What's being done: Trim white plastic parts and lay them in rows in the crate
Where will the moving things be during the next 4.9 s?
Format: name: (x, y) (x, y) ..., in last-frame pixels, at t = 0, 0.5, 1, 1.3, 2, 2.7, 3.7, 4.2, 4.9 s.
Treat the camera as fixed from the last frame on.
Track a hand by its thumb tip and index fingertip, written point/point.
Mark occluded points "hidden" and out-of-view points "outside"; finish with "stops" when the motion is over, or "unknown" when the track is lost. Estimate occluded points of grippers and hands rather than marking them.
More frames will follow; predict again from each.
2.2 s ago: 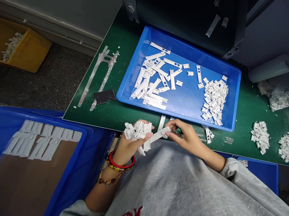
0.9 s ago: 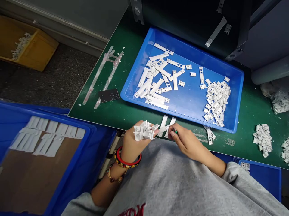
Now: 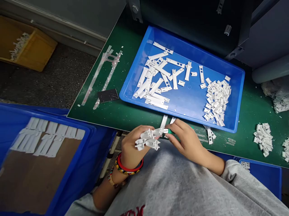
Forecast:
bunch of white plastic parts: (148, 140) (148, 140) (151, 141) (148, 140) (151, 141) (150, 140) (150, 118) (154, 126) (154, 130)
green-handled trimming knife: (169, 131) (166, 135) (169, 139) (172, 138) (169, 141) (168, 140) (173, 130) (172, 129) (178, 127)
left hand: (156, 136)/(153, 136) (156, 135)/(152, 136) (154, 136)/(154, 136) (161, 141)/(156, 144) (163, 151)/(157, 152) (161, 149)/(155, 150) (154, 122)/(151, 115) (161, 130)/(156, 126) (164, 132)/(163, 130)
right hand: (166, 133)/(164, 130) (164, 138)/(163, 140) (162, 138)/(165, 143) (167, 140)/(171, 142) (166, 144)/(171, 147) (163, 143)/(168, 146) (173, 134)/(168, 134) (170, 131)/(165, 128) (166, 130)/(167, 127)

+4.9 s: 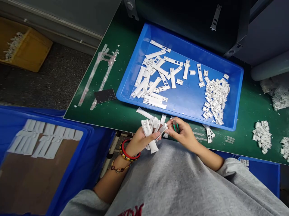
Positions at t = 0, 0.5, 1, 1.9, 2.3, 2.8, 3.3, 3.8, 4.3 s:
bunch of white plastic parts: (153, 130) (150, 132) (150, 138) (145, 144) (144, 143) (143, 141) (144, 140) (148, 140) (151, 136)
green-handled trimming knife: (176, 127) (179, 131) (182, 144) (180, 148) (177, 149) (178, 142) (178, 144) (178, 141) (180, 135)
left hand: (162, 132)/(161, 129) (161, 137)/(157, 134) (164, 144)/(158, 142) (158, 149)/(152, 145) (157, 148)/(151, 143) (156, 144)/(150, 140) (158, 143)/(151, 140) (162, 148)/(157, 140) (162, 140)/(161, 136)
right hand: (164, 130)/(166, 127) (166, 139)/(169, 133) (168, 149)/(173, 148) (181, 155)/(173, 152) (176, 155)/(173, 152) (184, 142)/(171, 143) (169, 149)/(169, 147) (168, 149)/(168, 142) (167, 139)/(167, 132)

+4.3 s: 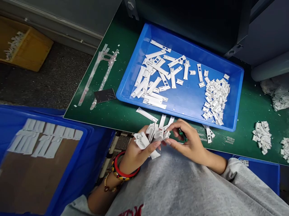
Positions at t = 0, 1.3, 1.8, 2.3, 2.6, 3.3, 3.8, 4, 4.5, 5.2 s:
bunch of white plastic parts: (150, 136) (148, 144) (149, 143) (151, 143) (143, 126) (145, 126) (142, 132) (142, 134) (143, 135) (146, 136)
green-handled trimming knife: (180, 136) (167, 137) (167, 136) (168, 134) (174, 131) (172, 130) (167, 131) (168, 131) (171, 131) (167, 134)
white plastic strip: hidden (156, 144) (156, 143) (157, 141) (145, 119) (145, 117) stops
left hand: (161, 140)/(161, 136) (156, 139)/(159, 141) (157, 139)/(159, 141) (157, 136)/(160, 139) (151, 126)/(148, 125) (154, 126)/(152, 123) (158, 132)/(153, 128) (157, 133)/(153, 131) (158, 133)/(157, 132) (159, 134)/(159, 132)
right hand: (166, 139)/(166, 132) (164, 141)/(169, 146) (165, 140)/(171, 145) (165, 138)/(169, 144) (170, 132)/(178, 139) (168, 131)/(164, 130) (165, 135)/(160, 132) (165, 134)/(161, 130) (173, 133)/(165, 132) (163, 136)/(168, 140)

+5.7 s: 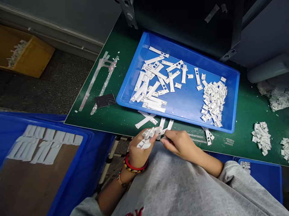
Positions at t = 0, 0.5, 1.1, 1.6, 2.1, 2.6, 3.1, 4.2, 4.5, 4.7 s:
bunch of white plastic parts: (148, 137) (148, 137) (149, 124) (148, 125) (150, 136) (147, 150) (147, 156) (150, 151) (149, 145) (146, 143)
green-handled trimming knife: (164, 137) (166, 134) (169, 133) (167, 129) (174, 130) (173, 141) (171, 146) (168, 144) (169, 145) (176, 136)
left hand: (156, 133)/(155, 132) (160, 135)/(159, 144) (150, 126)/(153, 125) (154, 128)/(154, 133) (159, 137)/(154, 137) (151, 143)/(152, 143) (148, 149)/(149, 145) (148, 145)/(151, 142) (149, 138)/(151, 137) (158, 143)/(155, 148)
right hand: (161, 139)/(168, 143) (161, 138)/(168, 142) (164, 135)/(169, 140) (167, 130)/(163, 129) (165, 137)/(163, 130) (176, 144)/(162, 138) (172, 152)/(158, 142) (162, 145)/(171, 151) (163, 146)/(173, 151) (166, 140)/(175, 143)

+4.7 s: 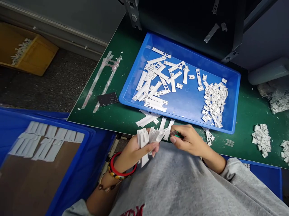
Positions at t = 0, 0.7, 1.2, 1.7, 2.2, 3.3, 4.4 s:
bunch of white plastic parts: (148, 141) (149, 146) (150, 147) (149, 147) (150, 121) (150, 123) (148, 147)
green-handled trimming knife: (177, 135) (175, 144) (174, 144) (173, 145) (173, 134) (172, 129) (169, 136)
left hand: (159, 141)/(156, 147) (161, 154)/(158, 155) (160, 154)/(161, 154) (157, 155)/(154, 158) (151, 125)/(151, 126) (149, 125)/(156, 117) (157, 142)/(162, 127)
right hand: (167, 138)/(176, 142) (165, 150)/(175, 150) (165, 149)/(178, 149) (165, 151)/(177, 149) (165, 137)/(177, 139) (168, 130)/(172, 135) (170, 140)/(162, 138)

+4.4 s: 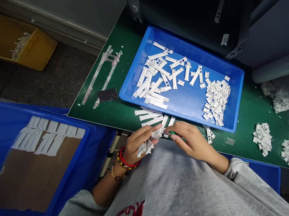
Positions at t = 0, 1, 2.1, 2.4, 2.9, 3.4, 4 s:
bunch of white plastic parts: (148, 144) (153, 147) (156, 147) (148, 144) (147, 145) (147, 145) (155, 118)
green-handled trimming knife: (170, 133) (171, 138) (168, 139) (175, 133) (168, 136) (169, 138) (170, 131)
left hand: (158, 139)/(163, 124) (160, 143)/(167, 126) (158, 138)/(163, 124) (157, 139)/(164, 139) (156, 138)/(157, 152) (157, 139)/(159, 152) (151, 121)/(153, 116)
right hand: (171, 137)/(163, 136) (168, 141)/(170, 145) (161, 142)/(170, 146) (166, 140)/(177, 139) (160, 142)/(170, 143) (160, 142)/(170, 147) (164, 135)/(172, 136)

